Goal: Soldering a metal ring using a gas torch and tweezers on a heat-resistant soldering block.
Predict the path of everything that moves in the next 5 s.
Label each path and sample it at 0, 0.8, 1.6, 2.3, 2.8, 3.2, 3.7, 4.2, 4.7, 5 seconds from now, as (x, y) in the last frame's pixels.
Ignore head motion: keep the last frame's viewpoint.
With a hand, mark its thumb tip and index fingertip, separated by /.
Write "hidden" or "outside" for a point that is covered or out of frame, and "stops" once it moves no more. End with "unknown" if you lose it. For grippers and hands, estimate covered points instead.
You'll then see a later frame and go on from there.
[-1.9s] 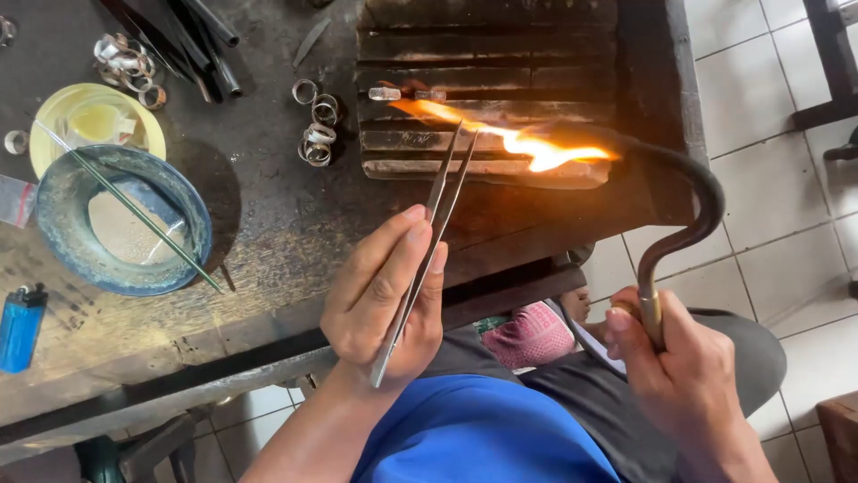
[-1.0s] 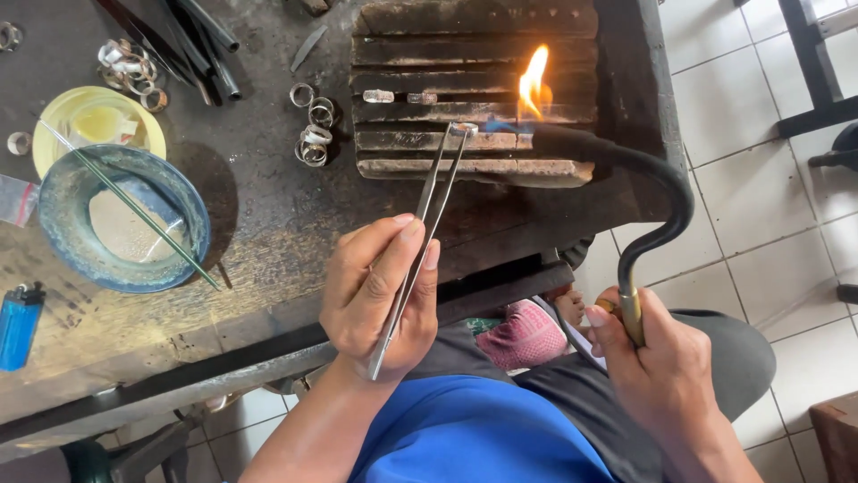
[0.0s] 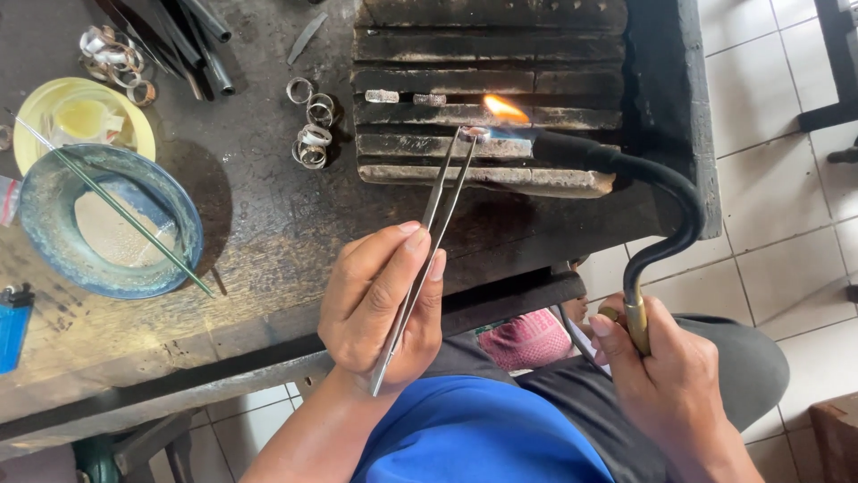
metal tweezers: (425, 256) (424, 259) (438, 263) (442, 259) (438, 263) (442, 261) (438, 262) (435, 264) stops
gooseneck gas torch: (692, 212) (715, 209) (713, 216) (688, 210) (674, 218) (688, 209) (691, 206) (679, 212) (707, 214) (696, 217)
left hand: (436, 260)/(423, 241) (434, 264)/(421, 244) (449, 267)/(440, 247) (454, 261)/(446, 244) (449, 262)/(441, 246) (454, 260)/(446, 244) (451, 261)/(442, 244) (447, 263)/(438, 246) stops

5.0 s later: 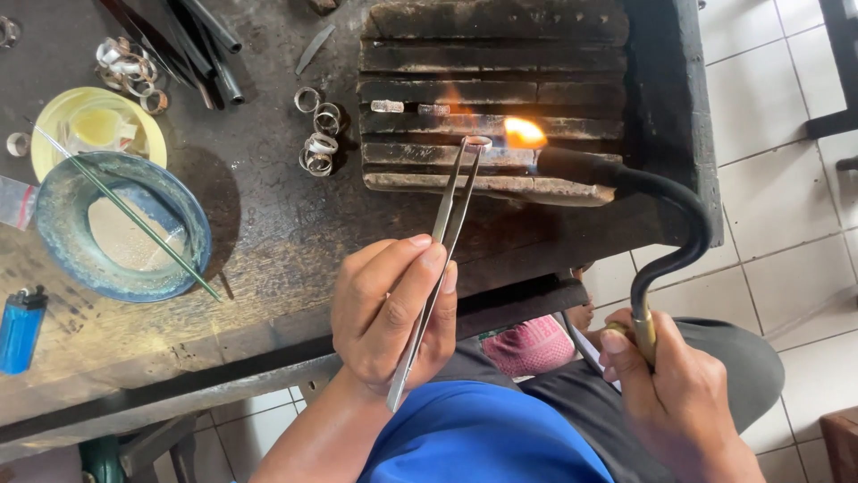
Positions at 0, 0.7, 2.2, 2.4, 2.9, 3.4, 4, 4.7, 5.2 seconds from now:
gooseneck gas torch: (698, 224) (706, 219) (712, 233) (702, 232) (726, 228) (708, 232) (704, 232) (732, 235) (718, 236)

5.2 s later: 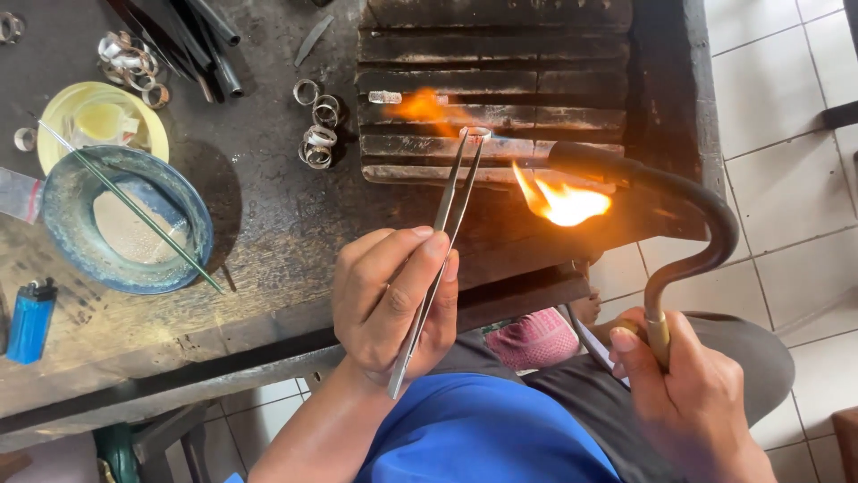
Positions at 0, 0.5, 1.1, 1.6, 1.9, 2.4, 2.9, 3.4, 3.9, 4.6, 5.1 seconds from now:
metal tweezers: (436, 262) (434, 263) (420, 263) (402, 266) (399, 265) (401, 264) (417, 261) (402, 270) (417, 260) (441, 270) (395, 287)
gooseneck gas torch: (724, 225) (725, 226) (773, 213) (829, 199) (778, 177) (779, 171) (716, 189) (743, 185) (741, 176) (762, 159) (755, 189)
silver ring: (476, 133) (475, 135) (473, 135) (465, 138) (465, 138) (460, 138) (471, 137) (470, 140) (484, 134) (500, 132) (500, 132)
left hand: (448, 262)/(443, 244) (446, 266)/(441, 244) (434, 266)/(424, 245) (414, 264)/(404, 242) (414, 262)/(403, 240) (419, 259)/(408, 237) (434, 258)/(428, 236) (417, 266)/(412, 244) (433, 254)/(432, 230) (463, 258)/(459, 235) (411, 283)/(396, 262)
right hand: (627, 337)/(627, 338) (627, 337)/(627, 335) (640, 326)/(638, 329) (643, 313)/(636, 317) (630, 307)/(625, 315) (626, 306)/(624, 314) (613, 314)/(620, 318) (621, 313)/(623, 319) (623, 309)/(625, 315) (635, 305)/(639, 308) (660, 324)/(657, 319)

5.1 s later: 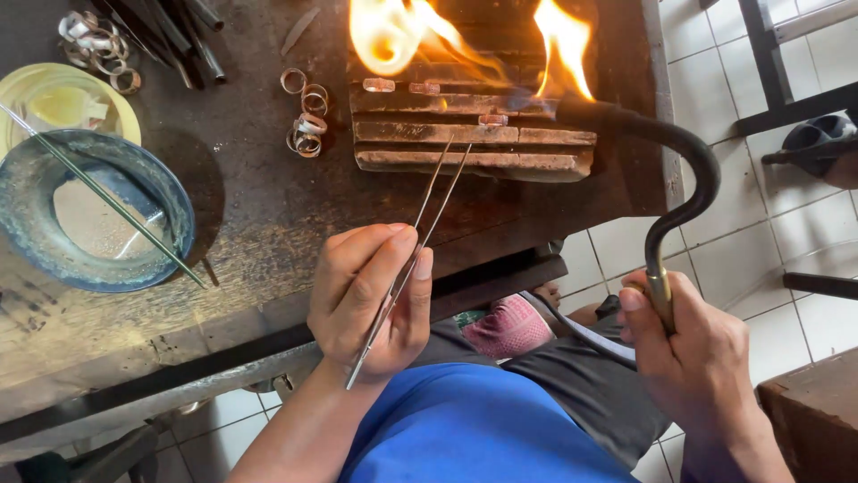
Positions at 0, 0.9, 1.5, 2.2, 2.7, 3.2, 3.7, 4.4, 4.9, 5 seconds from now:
metal tweezers: (408, 260) (402, 249) (418, 231) (422, 229) (403, 235) (439, 248) (428, 188) (485, 71) (377, 274) (377, 266)
gooseneck gas torch: (706, 172) (829, 168) (724, 185) (726, 180) (801, 159) (797, 155) (795, 157) (806, 167) (769, 164) (750, 164)
silver ring: (492, 121) (492, 121) (492, 121) (492, 121) (492, 121) (492, 121) (506, 108) (484, 149) (469, 146) (469, 146)
left hand: (422, 256)/(410, 236) (420, 249)/(407, 228) (435, 225)/(427, 202) (436, 225)/(428, 202) (422, 229)/(410, 207) (459, 245)/(444, 220) (446, 180)/(447, 164) (465, 132)/(487, 168) (398, 255)/(405, 243) (397, 254)/(400, 242)
right hand: (634, 295)/(630, 292) (652, 287)/(645, 296) (620, 294)/(621, 291) (617, 295)/(620, 292) (634, 282)/(626, 283) (633, 276)/(627, 281) (644, 275)/(638, 280) (650, 291)/(650, 292) (629, 291)/(628, 292) (624, 293)/(622, 293)

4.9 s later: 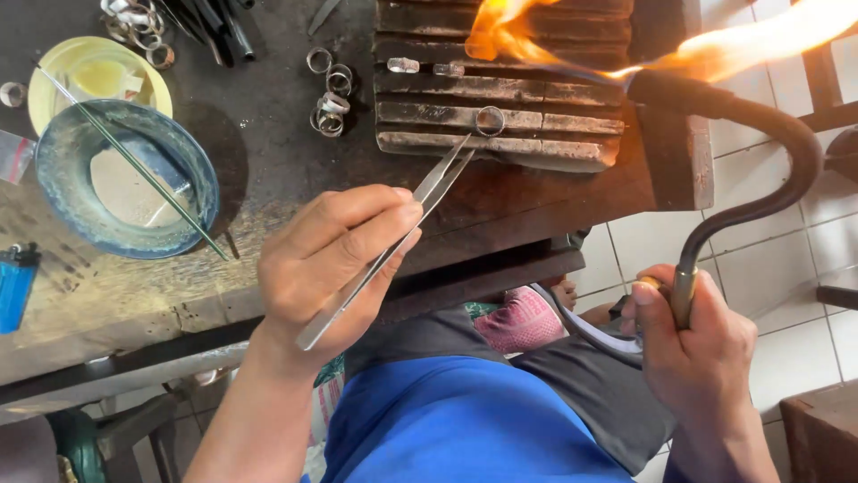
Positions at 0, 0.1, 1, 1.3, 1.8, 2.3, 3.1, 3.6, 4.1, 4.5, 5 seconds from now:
metal tweezers: (389, 244) (390, 238) (405, 222) (412, 205) (400, 154) (394, 149) (417, 165) (380, 192) (413, 195) (393, 193) (403, 190)
gooseneck gas torch: (807, 156) (787, 155) (754, 149) (759, 149) (740, 155) (705, 165) (726, 161) (736, 160) (747, 150) (744, 160) (766, 149)
silver ring: (489, 121) (489, 121) (484, 115) (491, 107) (507, 91) (512, 85) (514, 91) (497, 90) stops
left hand: (411, 227)/(418, 215) (410, 227)/(414, 215) (413, 203)/(433, 198) (425, 185)/(441, 181) (441, 143)/(445, 126) (432, 138)/(436, 122) (455, 149)/(460, 133) (403, 186)/(394, 165) (433, 189)/(425, 164) (415, 186)/(399, 161) (428, 178)/(415, 156)
right hand: (647, 284)/(646, 286) (642, 286)/(640, 286) (623, 285)/(626, 288) (625, 286)/(630, 289) (625, 285)/(630, 285) (611, 288)/(619, 288) (620, 284)/(627, 280) (614, 284)/(621, 286) (614, 278)/(614, 284) (615, 282)/(615, 287) (617, 273)/(611, 280)

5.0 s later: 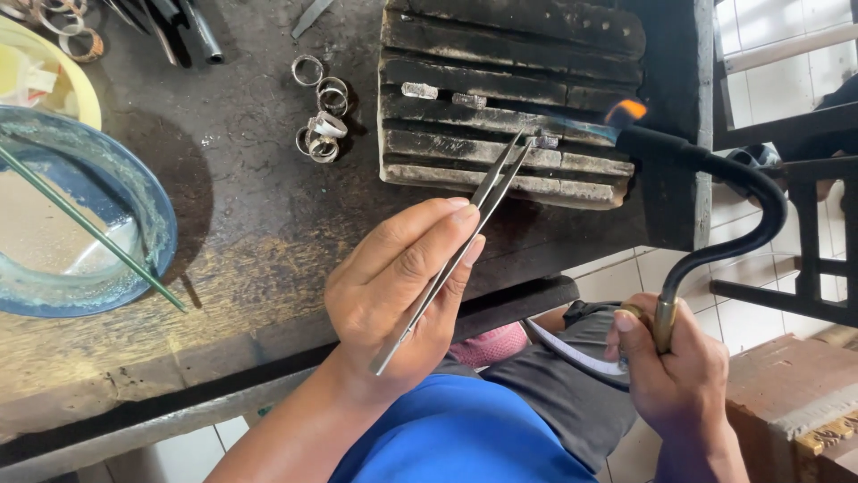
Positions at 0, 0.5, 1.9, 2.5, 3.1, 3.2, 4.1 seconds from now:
metal tweezers: (452, 252) (446, 249) (581, 205) (343, 268) (340, 256) (338, 262) (371, 278)
gooseneck gas torch: (772, 205) (739, 211) outside (670, 196) (690, 187) (689, 188) (686, 196)
silver ring: (542, 141) (542, 141) (596, 109) (588, 90) stops
left hand: (477, 237)/(472, 217) (470, 239)/(465, 215) (614, 179)/(615, 158) (362, 250)/(340, 232) (364, 241)/(350, 219) (362, 246)/(347, 224) (392, 268)/(383, 247)
right hand: (627, 313)/(617, 318) (619, 315)/(614, 318) (678, 300)/(675, 302) (592, 305)/(597, 297) (588, 306)/(597, 298) (586, 307)/(594, 300) (583, 306)/(587, 310)

